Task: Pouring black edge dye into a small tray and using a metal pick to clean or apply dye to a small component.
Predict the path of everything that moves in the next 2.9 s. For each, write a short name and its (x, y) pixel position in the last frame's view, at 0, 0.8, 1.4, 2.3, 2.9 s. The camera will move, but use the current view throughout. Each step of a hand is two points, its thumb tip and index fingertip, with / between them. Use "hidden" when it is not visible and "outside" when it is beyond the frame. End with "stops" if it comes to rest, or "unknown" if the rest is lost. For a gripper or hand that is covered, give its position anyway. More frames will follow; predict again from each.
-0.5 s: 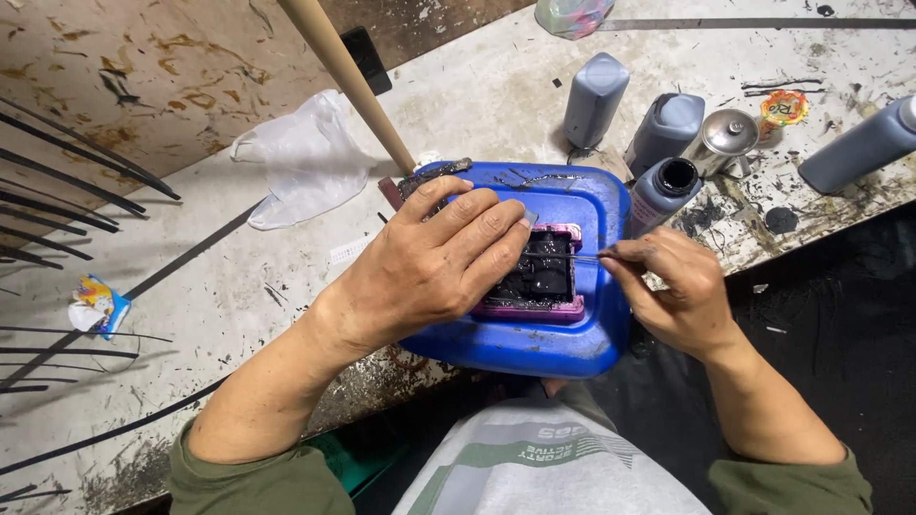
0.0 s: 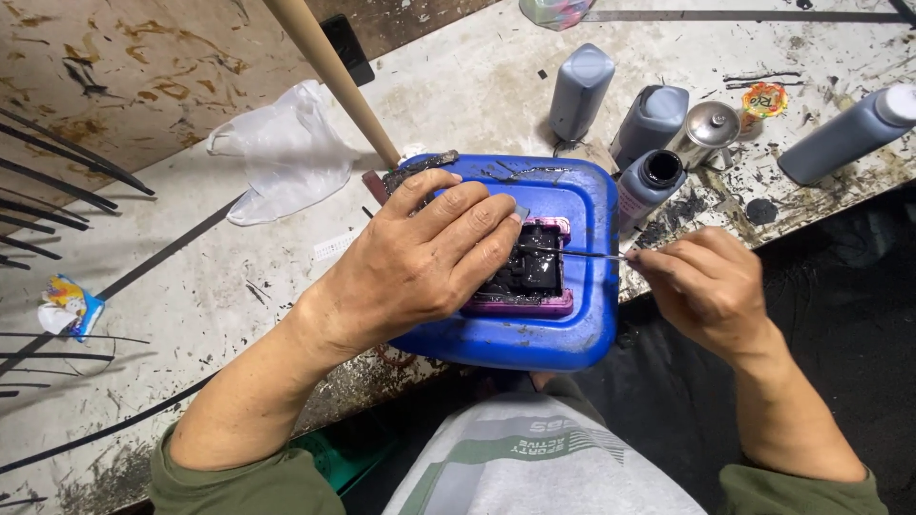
thin metal pick: (584, 253) (581, 282) (588, 277) (601, 268) (578, 236)
small plastic cup of black dye: (514, 220) (507, 219) (493, 228) (476, 240) (485, 238)
left hand: (501, 229)/(515, 223) (491, 223)/(511, 219) (481, 235)/(499, 225) (496, 271)/(487, 205) (502, 274)/(494, 202)
right hand: (639, 261)/(637, 259) (639, 297)/(626, 283) (601, 290)/(587, 278) (654, 280)/(662, 282) (649, 260)/(642, 257)

